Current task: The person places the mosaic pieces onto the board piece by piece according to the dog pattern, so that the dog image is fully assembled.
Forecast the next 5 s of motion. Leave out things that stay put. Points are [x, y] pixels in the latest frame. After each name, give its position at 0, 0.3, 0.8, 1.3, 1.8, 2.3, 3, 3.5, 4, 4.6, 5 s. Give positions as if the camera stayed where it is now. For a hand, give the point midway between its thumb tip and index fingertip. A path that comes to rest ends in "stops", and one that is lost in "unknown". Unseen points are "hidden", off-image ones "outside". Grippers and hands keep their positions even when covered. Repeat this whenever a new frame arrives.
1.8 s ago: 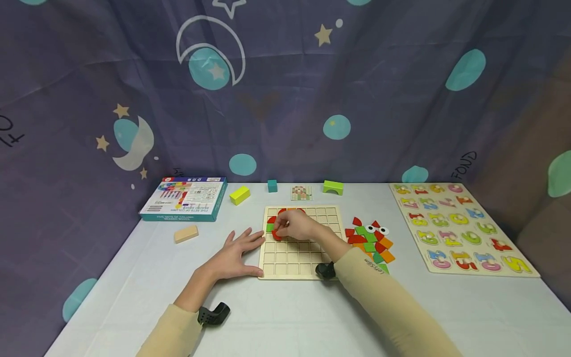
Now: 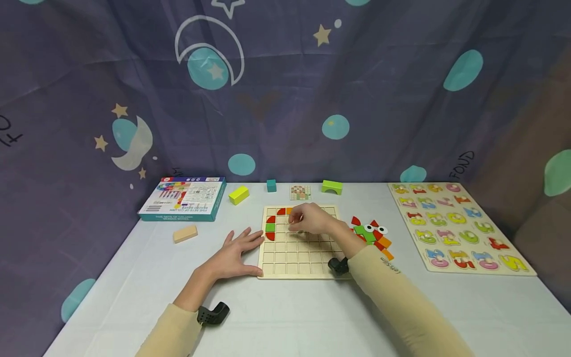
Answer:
white round eye tile: [368, 228] [368, 228] [368, 228] [368, 228] [370, 226] [368, 228] [326, 216] [299, 218] [285, 218] stops
right hand: [298, 228] [321, 216] [349, 210] [366, 217] [376, 228] [374, 227] [334, 215] [307, 218] [294, 218] [288, 218] [287, 221]

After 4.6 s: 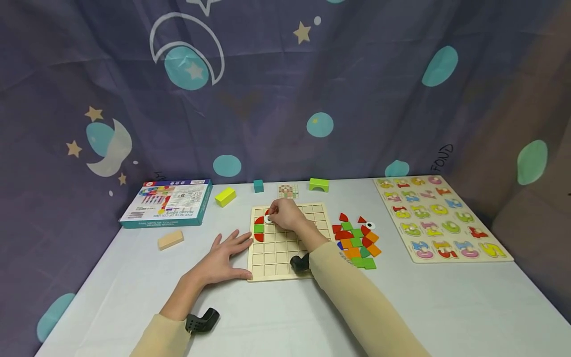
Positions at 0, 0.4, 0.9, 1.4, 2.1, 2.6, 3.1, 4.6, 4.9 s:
white round eye tile: [369, 225] [369, 225] [369, 225] hidden hidden [370, 222] [370, 224] [290, 216] [289, 218]
right hand: [276, 217] [275, 221] [290, 218] [339, 211] [369, 219] [376, 224] [377, 228] [296, 214] [296, 216]

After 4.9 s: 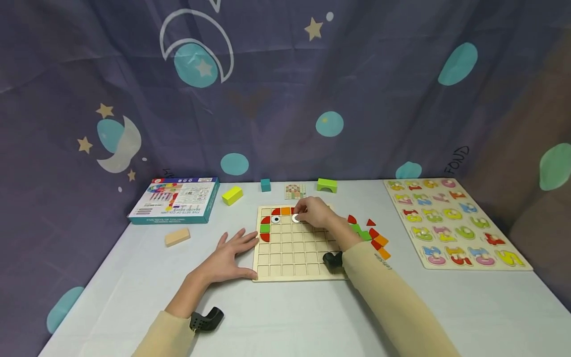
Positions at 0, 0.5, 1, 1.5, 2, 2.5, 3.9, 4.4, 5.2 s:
small red triangle tile: [370, 222] [370, 222] hidden hidden hidden [370, 220] [319, 214] [296, 217] [286, 219]
right hand: [303, 217] [304, 217] [328, 210] [351, 214] [363, 222] [375, 221] [327, 212] [303, 214] [292, 218]

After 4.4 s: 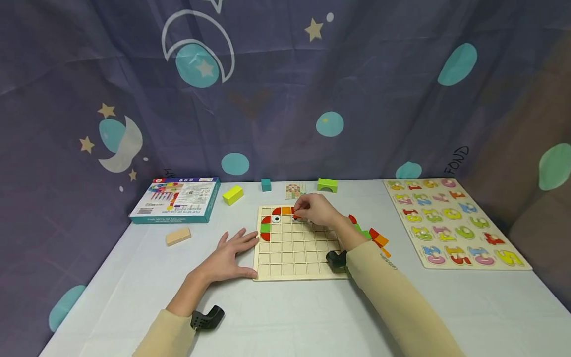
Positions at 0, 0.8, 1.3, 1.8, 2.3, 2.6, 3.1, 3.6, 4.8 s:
green square tile: [355, 228] [355, 228] [355, 228] [355, 228] [355, 228] [355, 228] [355, 227] [354, 227] [330, 222]
right hand: [304, 213] [292, 218] [292, 219] [303, 212] [342, 216] [356, 223] [360, 230] [361, 230] [338, 220]

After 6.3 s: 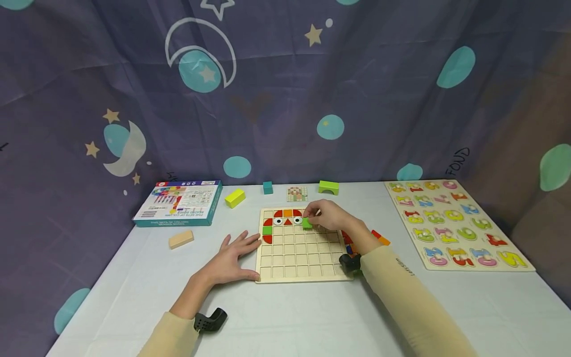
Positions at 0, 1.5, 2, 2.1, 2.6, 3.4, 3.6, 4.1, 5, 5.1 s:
green square tile: [307, 224] [344, 213] stops
red quarter-circle tile: hidden [354, 215] [336, 219] [328, 219] [302, 227] [298, 229] stops
right hand: [315, 221] [360, 221] [342, 216] [333, 217] [308, 224] [305, 228] [311, 221] [348, 216] [361, 239] [361, 239]

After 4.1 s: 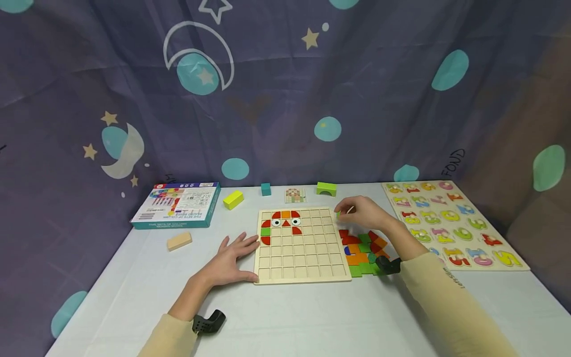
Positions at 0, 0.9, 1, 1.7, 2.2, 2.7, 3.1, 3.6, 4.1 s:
red quarter-circle tile: [353, 240] [354, 238] [354, 239] [353, 236] [334, 237] [312, 238] [301, 238] stops
right hand: [345, 217] [358, 239] [359, 240] [358, 235] [341, 234] [320, 235] [311, 237] [309, 240] [307, 240]

